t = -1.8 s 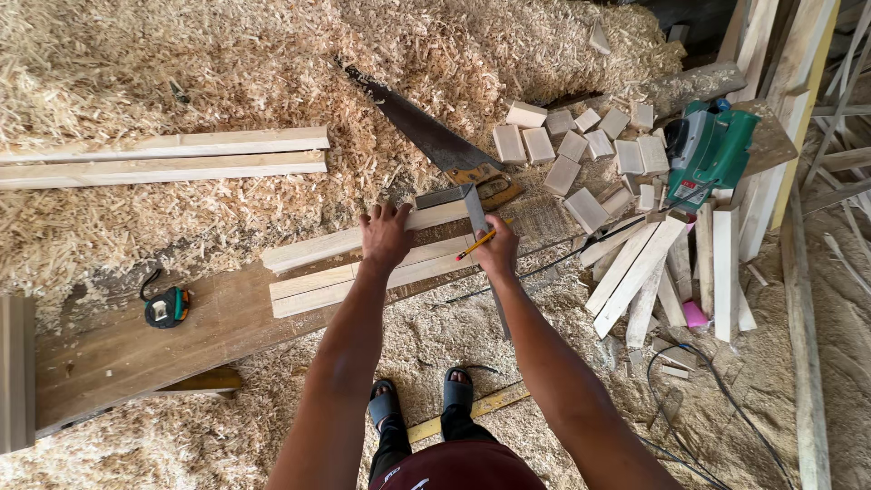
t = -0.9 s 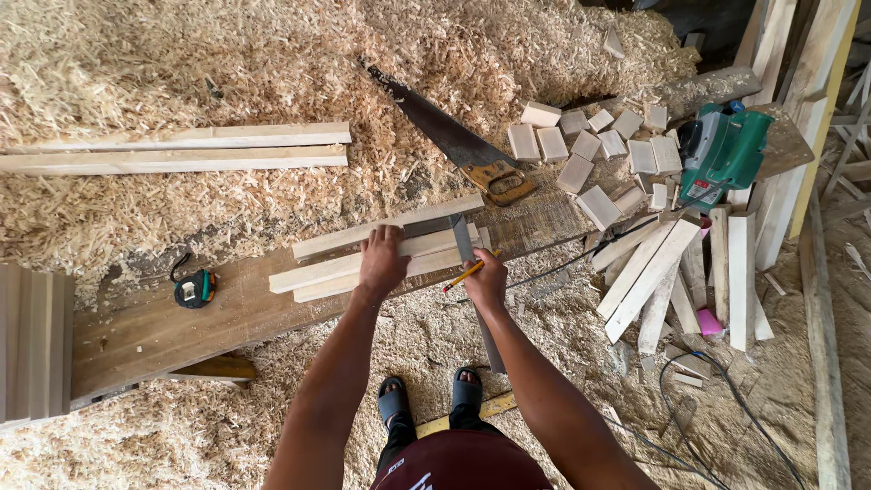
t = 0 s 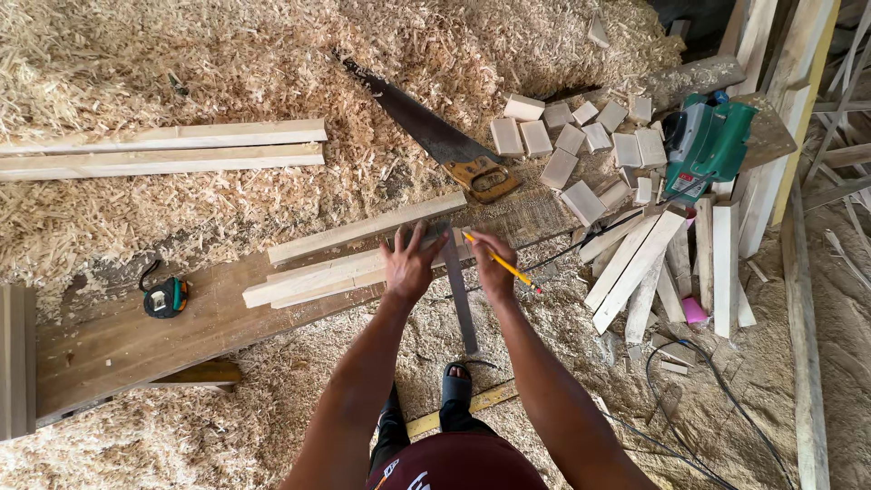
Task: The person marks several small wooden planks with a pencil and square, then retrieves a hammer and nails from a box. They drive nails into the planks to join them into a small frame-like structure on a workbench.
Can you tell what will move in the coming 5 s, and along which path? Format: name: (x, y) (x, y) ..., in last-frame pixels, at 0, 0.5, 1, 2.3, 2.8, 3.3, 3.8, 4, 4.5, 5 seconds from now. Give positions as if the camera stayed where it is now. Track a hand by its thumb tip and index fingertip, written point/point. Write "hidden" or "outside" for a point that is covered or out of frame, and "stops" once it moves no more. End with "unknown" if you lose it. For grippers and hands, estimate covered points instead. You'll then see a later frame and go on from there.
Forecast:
metal try square: (455, 272) (452, 271) (454, 272) (453, 274) (455, 273) (453, 273) (455, 274) (450, 256) (450, 247) (446, 250)
yellow pencil: (502, 263) (498, 269) (494, 268) (493, 266) (494, 276) (489, 210) (501, 270) (451, 287) (454, 277) (446, 280)
short pale wooden plank: (357, 268) (354, 269) (356, 270) (355, 271) (356, 273) (356, 273) (354, 271) (355, 269) (358, 259) (383, 251)
left hand: (419, 255)/(448, 236) (427, 254)/(446, 241) (427, 255)/(444, 238) (427, 255)/(445, 238) (424, 257)/(443, 237) (421, 254)/(445, 236) (424, 250)/(442, 232) (430, 248)/(440, 229) (352, 273)/(341, 240) (342, 278)/(306, 248)
right hand: (475, 237)/(469, 231) (468, 246)/(465, 243) (465, 246)/(463, 240) (463, 244)/(461, 239) (463, 254)/(462, 251) (449, 205)/(449, 208) (469, 250)/(466, 246) (441, 273)/(456, 244) (445, 260)/(455, 241) (439, 262)/(451, 244)

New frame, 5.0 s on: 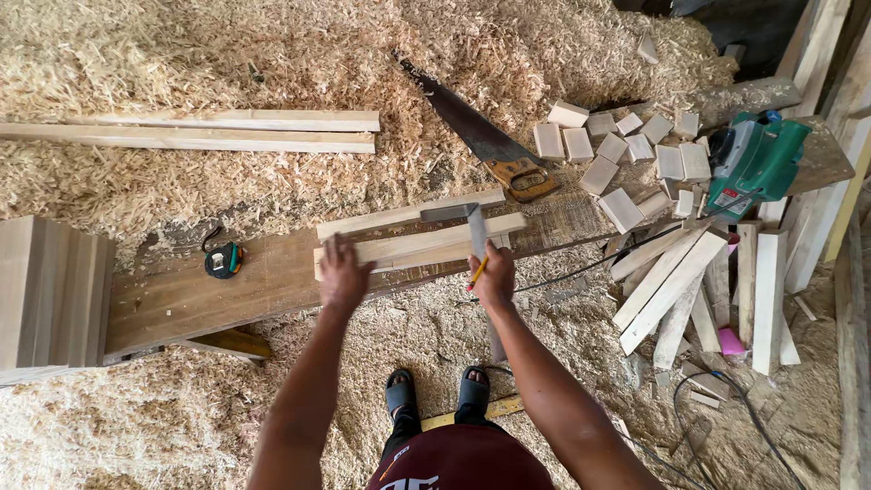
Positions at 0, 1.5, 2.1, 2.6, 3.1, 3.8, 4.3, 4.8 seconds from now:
metal try square: (480, 245) (436, 284) stops
yellow pencil: (478, 274) (465, 277) (477, 285) (474, 284) (474, 285) (473, 284) (480, 287) (475, 293)
left hand: (379, 262)/(349, 230) (421, 264)/(429, 239) (417, 265)/(431, 245) stops
right hand: (472, 255)/(486, 240) (451, 253)/(451, 242) (450, 258)/(451, 252) (448, 257)/(447, 252) (448, 259)/(447, 252) (447, 259)/(448, 251) (450, 270)/(450, 262) (446, 273)/(447, 271)

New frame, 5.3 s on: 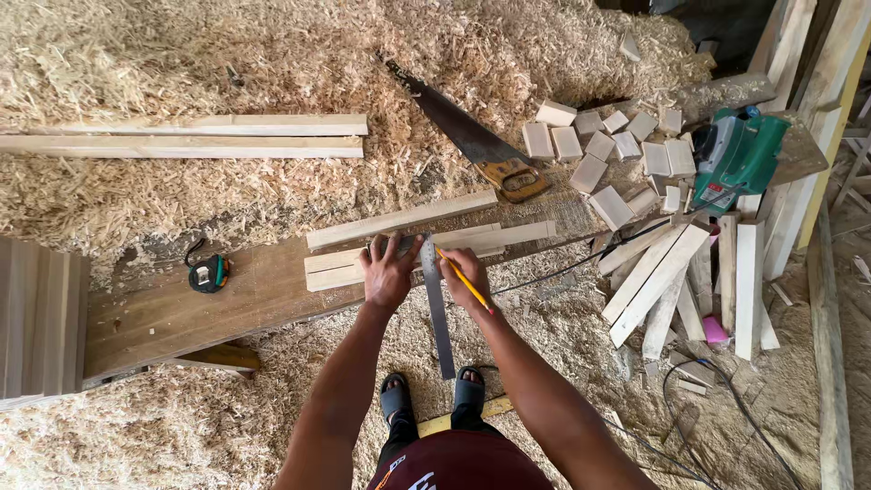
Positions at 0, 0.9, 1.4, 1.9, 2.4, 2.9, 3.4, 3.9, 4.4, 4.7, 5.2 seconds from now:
metal try square: (434, 290) (433, 283) (540, 228) (549, 215) (499, 186) (494, 181) (494, 176) (496, 182) (503, 181) (504, 186) (497, 192)
yellow pencil: (465, 280) (447, 298) (533, 258) (539, 245) (505, 219) (499, 212) (500, 209) (499, 215) (500, 207) (506, 210) (497, 222)
left hand: (404, 265)/(422, 238) (407, 261)/(421, 235) (434, 263)/(432, 225) (441, 255)/(446, 228) (394, 223)/(399, 204) (387, 225)/(394, 202) (395, 226)/(402, 201) (398, 231)/(396, 193) (396, 221)/(388, 219) (399, 241)/(391, 212) (390, 241)/(382, 198)
right hand: (441, 260)/(440, 252) (429, 291)/(432, 284) (522, 246)/(532, 243) (536, 225)/(544, 224) (492, 204)/(499, 201) (487, 196)/(495, 193) (486, 194)/(497, 188) (489, 200)/(496, 195) (488, 187)/(499, 185) (490, 204)/(502, 193) (489, 211)/(499, 204)

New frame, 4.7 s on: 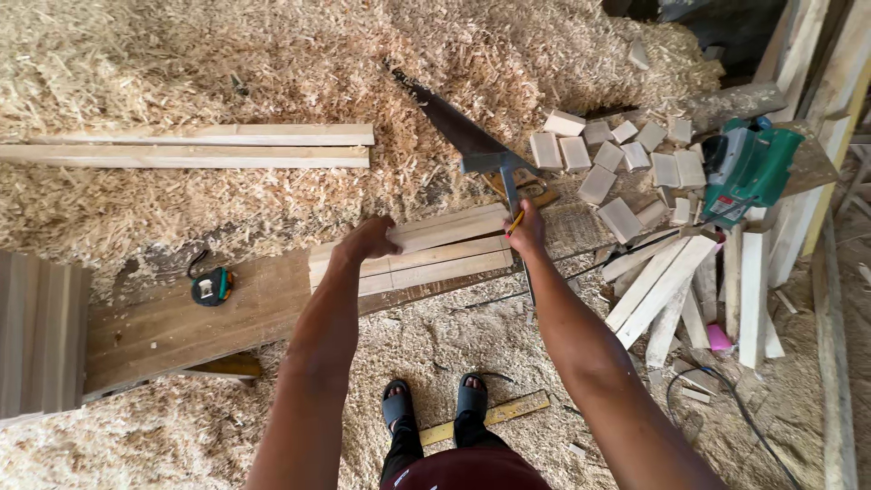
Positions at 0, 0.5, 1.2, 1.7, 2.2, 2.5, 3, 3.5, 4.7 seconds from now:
metal try square: (512, 197) (504, 203) (505, 224) (506, 219) (501, 212) (502, 207) (494, 210) (529, 206) (545, 215)
yellow pencil: (514, 222) (505, 234) (492, 249) (491, 243) (496, 241) (499, 238) (491, 243) (516, 230) (518, 228)
short pale wooden plank: (411, 233) (402, 228) (401, 223) (401, 223) (401, 223) (402, 224) (399, 224) (392, 226) (392, 226)
short pale wooden plank: (412, 244) (403, 242) (403, 238) (403, 238) (403, 237) (404, 237) (402, 237) (395, 239) (395, 239)
left hand: (406, 253)/(397, 223) (396, 252)/(388, 209) (355, 265)/(298, 262) (353, 262)/(301, 263) (357, 244)/(299, 230) (356, 245)/(299, 230) (356, 241)/(297, 228) (419, 251)/(386, 226) (446, 263)/(421, 224)
right hand: (497, 216)/(510, 205) (496, 222)/(507, 215) (500, 230)/(509, 227) (496, 237)/(504, 227) (499, 228)/(504, 218) (499, 223)/(503, 215) (492, 228)/(499, 213) (515, 214)/(536, 203) (457, 221)/(461, 206)

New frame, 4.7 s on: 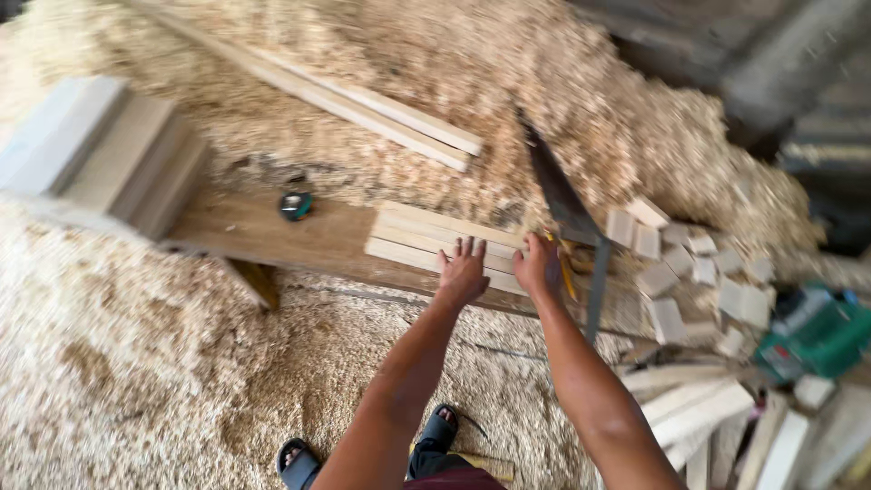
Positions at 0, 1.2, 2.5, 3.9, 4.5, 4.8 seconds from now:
left hand: (488, 280)/(482, 238) outside outside outside outside outside
right hand: (515, 248)/(524, 237) outside outside outside outside outside

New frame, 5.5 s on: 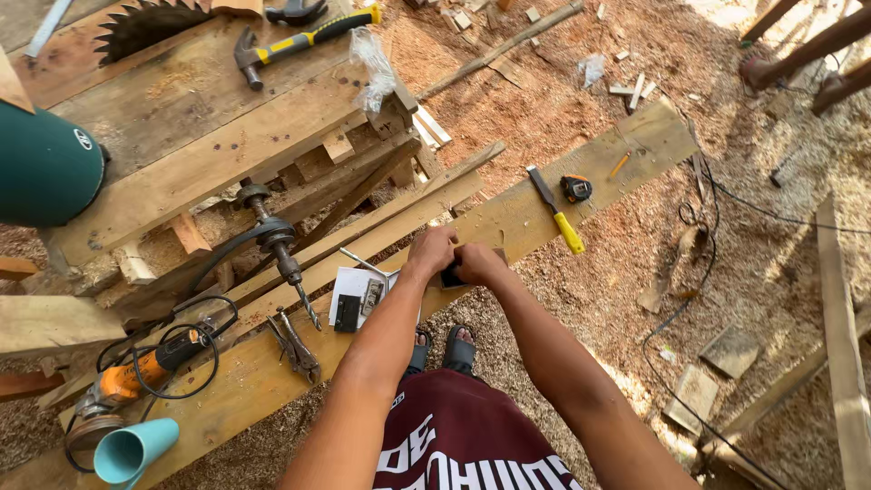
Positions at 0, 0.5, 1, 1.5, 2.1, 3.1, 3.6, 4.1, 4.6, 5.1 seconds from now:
small yellow cardboard box: (465, 267) (469, 264) (470, 265) (477, 259) (472, 262) (461, 251) (427, 224) (326, 267) (222, 304) (172, 399)
left hand: (448, 244)/(454, 240) (447, 249)/(449, 245) (451, 255)/(451, 250) (449, 268)/(461, 255) (450, 265)/(451, 254) (436, 254)/(441, 247) (405, 226)/(393, 199) (331, 290)/(322, 269) (235, 326)/(225, 321) (186, 418)/(181, 412)
right hand: (452, 266)/(452, 260) (444, 277)/(444, 273) (446, 270)/(448, 270) (449, 284)/(452, 261) (459, 265)/(462, 263) (461, 270)/(453, 269) (426, 241)/(428, 241) (339, 276)/(332, 271) (239, 322)/(238, 319) (189, 401)/(178, 406)

